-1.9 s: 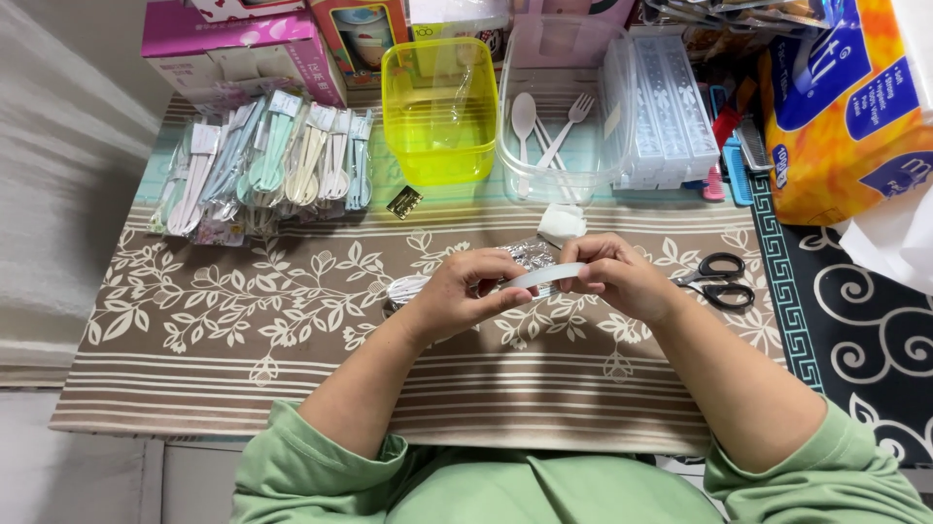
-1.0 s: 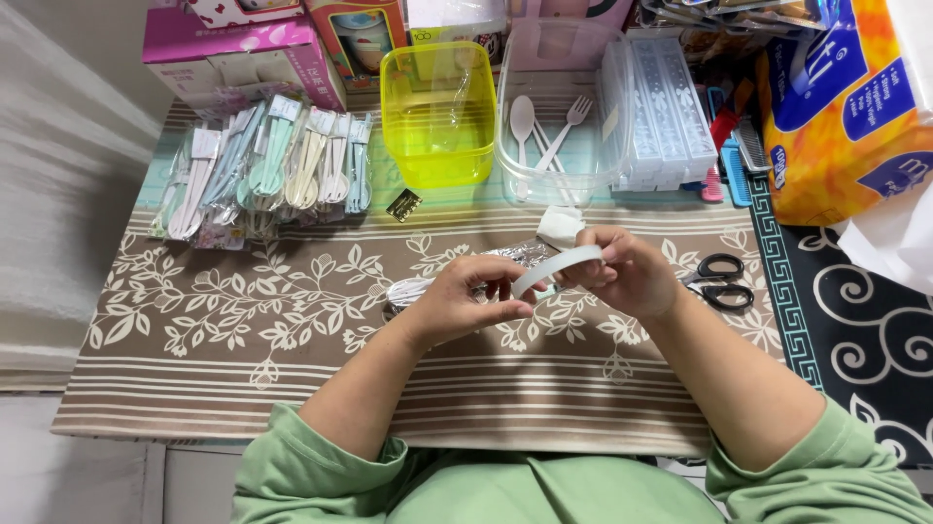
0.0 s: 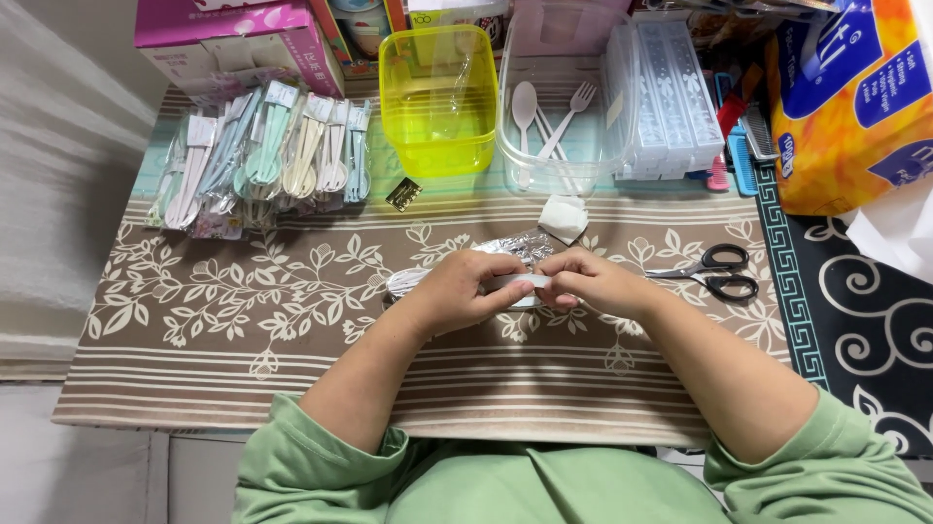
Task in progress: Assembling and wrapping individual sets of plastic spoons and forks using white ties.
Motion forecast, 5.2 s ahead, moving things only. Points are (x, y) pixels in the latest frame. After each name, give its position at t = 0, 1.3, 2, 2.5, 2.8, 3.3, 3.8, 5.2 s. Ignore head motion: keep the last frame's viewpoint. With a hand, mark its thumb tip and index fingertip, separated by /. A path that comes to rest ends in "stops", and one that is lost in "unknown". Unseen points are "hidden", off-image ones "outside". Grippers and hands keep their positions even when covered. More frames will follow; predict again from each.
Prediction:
white tape roll: (525, 282) (526, 289) (523, 289) (520, 290) (522, 283) (547, 266) (551, 270) (566, 272)
left hand: (527, 286)/(526, 288) (527, 292)/(524, 292) (526, 291)/(521, 291) (524, 290)/(523, 291) (522, 281)/(520, 281) (538, 272)/(539, 261) (531, 276)/(526, 278) (553, 271)/(548, 272)
right hand: (543, 288)/(553, 310) (541, 289)/(550, 313) (543, 294)/(543, 315) (540, 294)/(542, 316) (549, 292)/(526, 306) (543, 298)/(533, 289) (536, 301)/(531, 285) (552, 278)/(540, 274)

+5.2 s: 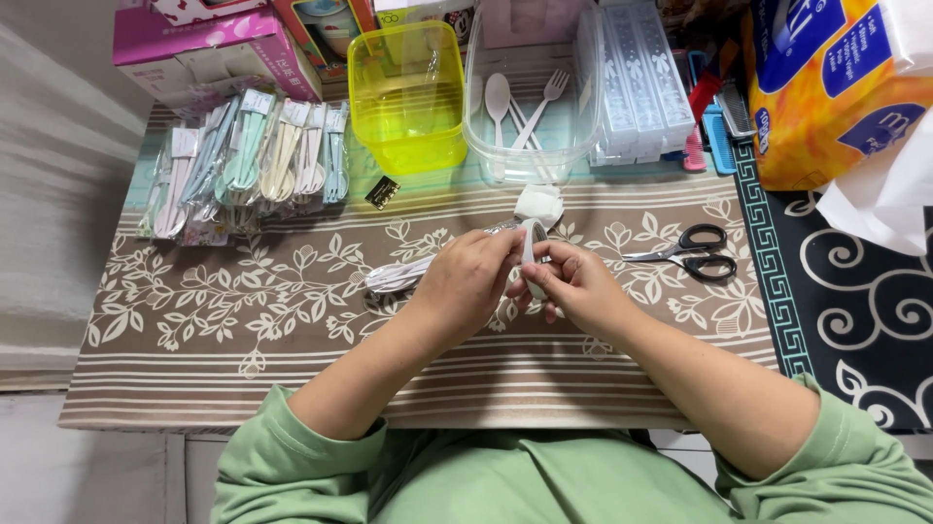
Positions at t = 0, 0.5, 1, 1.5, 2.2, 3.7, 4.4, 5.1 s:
white tape roll: (532, 259) (552, 280) (555, 287) (560, 299) (562, 305) hidden (594, 257) (594, 257)
black-handled scissors: (685, 253) (685, 253) (687, 264) (637, 282) (623, 284) (668, 238) stops
plastic-wrapped spoon and fork set: (432, 262) (432, 262) (432, 262) (432, 262) (432, 262) (432, 262) (500, 213) (497, 203)
left hand: (518, 258)/(514, 260) (541, 249)/(537, 249) (544, 261)/(539, 258) (548, 272)/(545, 274) (540, 278)/(548, 269) (539, 262)/(537, 256) (496, 239)/(499, 194) (495, 178)/(498, 162)
right hand: (519, 266)/(510, 262) (656, 244)/(648, 221) (711, 272)/(710, 256) (660, 306)/(649, 255) (644, 299)/(642, 277) (551, 258)/(557, 253) (572, 196)/(573, 101) (508, 219)/(525, 118)

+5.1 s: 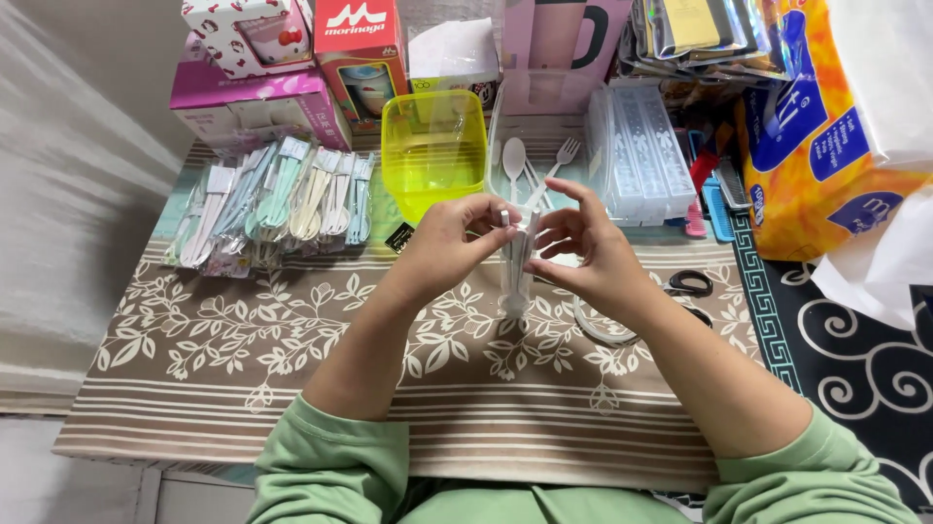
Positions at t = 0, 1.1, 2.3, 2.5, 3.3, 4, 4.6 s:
left hand: (516, 231)/(520, 217) (523, 232)/(525, 219) (521, 226)/(525, 231) (518, 231)/(524, 233) (528, 234)/(537, 214) stops
right hand: (525, 270)/(546, 181) (556, 226)/(588, 162) (568, 227)/(596, 186) (580, 230)/(603, 198) (575, 220)/(597, 184) (553, 241)/(549, 238) (538, 240)/(551, 231)

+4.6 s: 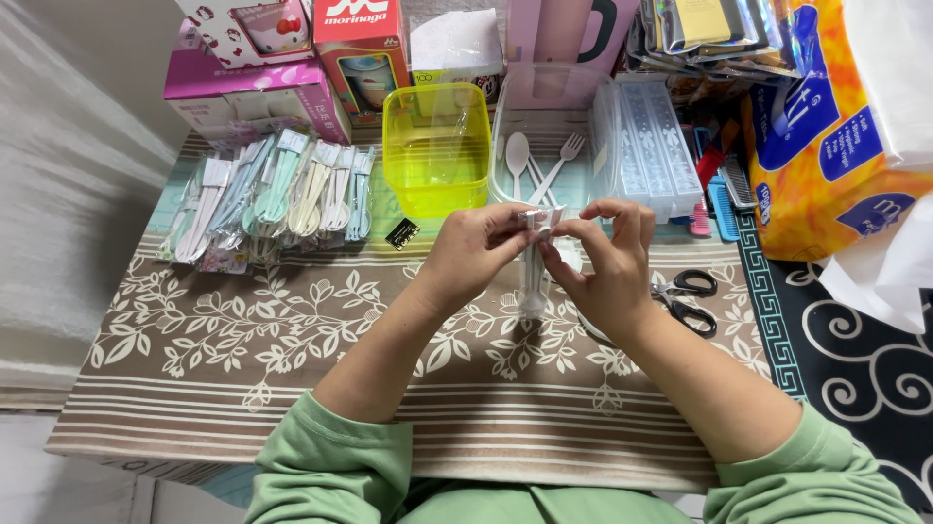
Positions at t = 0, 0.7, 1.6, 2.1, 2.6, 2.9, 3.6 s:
plastic-wrapped spoon and fork set: (535, 259) (537, 261) (506, 194) (489, 159) (215, 122) (254, 175) (254, 178)
left hand: (536, 234)/(546, 208) (537, 232)/(547, 208) (512, 202)/(508, 191) (488, 207)/(488, 183) (207, 164)/(191, 146) (262, 196)/(247, 188) (516, 230)/(537, 214)
right hand: (544, 240)/(558, 230) (533, 243)/(545, 227) (521, 270)/(508, 242) (504, 305)/(497, 301) (494, 338)/(494, 318) (493, 343)/(495, 322) (502, 343)/(503, 340)

